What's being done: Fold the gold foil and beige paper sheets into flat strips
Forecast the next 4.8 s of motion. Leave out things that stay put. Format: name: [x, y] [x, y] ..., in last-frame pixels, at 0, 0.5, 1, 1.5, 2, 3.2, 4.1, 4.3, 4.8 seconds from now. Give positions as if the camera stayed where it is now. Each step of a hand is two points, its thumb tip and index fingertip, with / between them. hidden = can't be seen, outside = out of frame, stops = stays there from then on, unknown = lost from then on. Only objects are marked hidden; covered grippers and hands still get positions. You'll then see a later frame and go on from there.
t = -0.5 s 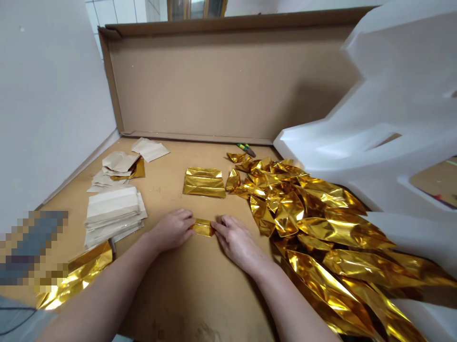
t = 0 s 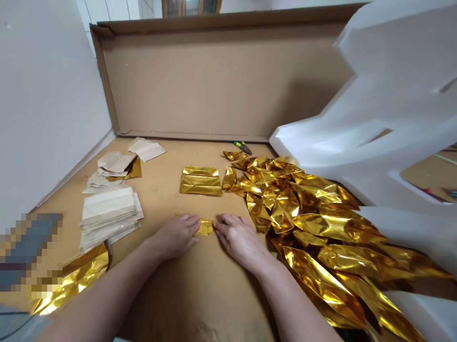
folded gold foil paper: [206, 227] [206, 226] [205, 225] [202, 226] [200, 226] [200, 218] stops
left hand: [196, 237]/[200, 227] [191, 230]/[197, 231] [194, 234]/[206, 231] [188, 227]/[189, 231] [185, 220]/[182, 225] [180, 213]/[182, 216] [191, 233]/[195, 228] [196, 238]/[201, 227] [197, 239]/[198, 229]

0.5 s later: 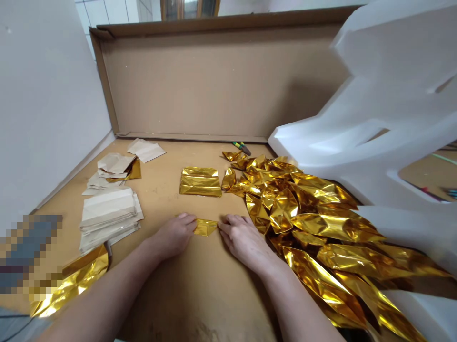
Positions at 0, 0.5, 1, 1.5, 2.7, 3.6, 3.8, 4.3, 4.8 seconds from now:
folded gold foil paper: [206, 227] [205, 226] [201, 226] [200, 227] [199, 219] stops
left hand: [191, 230]/[196, 232] [193, 235]/[205, 232] [187, 228]/[189, 232] [185, 221]/[181, 226] [179, 214]/[181, 217] [191, 234]/[194, 229] [196, 239]/[200, 228] [196, 239]/[197, 229] [194, 239]/[195, 231]
right hand: [221, 226]/[218, 231] [211, 226]/[207, 221] [215, 229]/[212, 226] [215, 224]/[216, 229] [221, 219]/[214, 221] [222, 225]/[218, 232] [217, 225]/[212, 228] [207, 230]/[203, 229] [208, 228]/[207, 232]

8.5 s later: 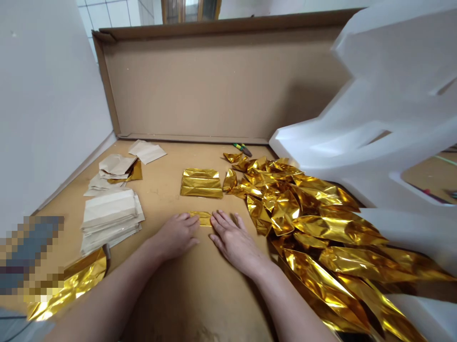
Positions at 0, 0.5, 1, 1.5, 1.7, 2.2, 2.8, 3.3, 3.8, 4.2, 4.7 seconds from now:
left hand: [196, 240]/[201, 225] [179, 230]/[179, 231] [178, 223]/[179, 227] [181, 222]/[181, 223] [182, 221]/[182, 222] [180, 215]/[180, 220] [180, 215]/[180, 219] [182, 217]/[179, 221] [183, 216]/[184, 218] [184, 216]/[181, 222] [184, 217]/[185, 221]
right hand: [212, 232]/[206, 218] [213, 231]/[207, 219] [214, 226]/[206, 221] [214, 221]/[208, 224] stops

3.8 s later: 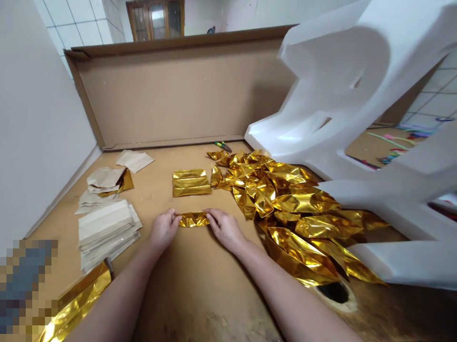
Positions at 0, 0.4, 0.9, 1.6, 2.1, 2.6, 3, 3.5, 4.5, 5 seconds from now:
folded gold foil paper: [193, 219] [193, 221] [193, 220] [193, 222] [193, 222] [194, 221] [194, 221] [194, 216] [256, 157] hidden
left hand: [179, 216]/[179, 219] [179, 217]/[178, 223] [180, 218]/[181, 222] [181, 218]/[180, 224] [181, 217]/[179, 225] [182, 216]/[180, 225] [182, 217]/[178, 224] [179, 208]/[178, 218] [174, 207]/[175, 217] [175, 207]/[175, 217]
right hand: [208, 214]/[200, 214] [206, 215]/[198, 215] [206, 214]/[199, 216] [204, 214]/[202, 222] [204, 214]/[201, 221] [205, 213]/[201, 220] [203, 214]/[200, 222] [207, 211]/[202, 218] [267, 150]/[268, 151] [198, 192]/[194, 184]

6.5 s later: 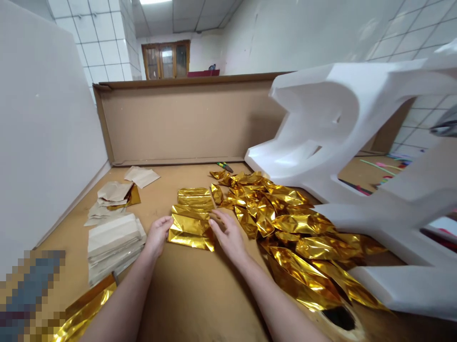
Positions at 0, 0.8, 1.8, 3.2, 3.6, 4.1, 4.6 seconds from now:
left hand: [175, 218]/[175, 222] [181, 224]/[176, 212] [204, 258]/[200, 234] [191, 242]/[195, 248] [190, 243]/[196, 245] [201, 253]/[206, 242] [185, 252]/[182, 257]
right hand: [210, 219]/[206, 211] [214, 228]/[207, 218] [213, 238]/[208, 242] [204, 243]/[202, 231] [197, 248]/[190, 237] [210, 246]/[204, 238] [211, 247]/[206, 238]

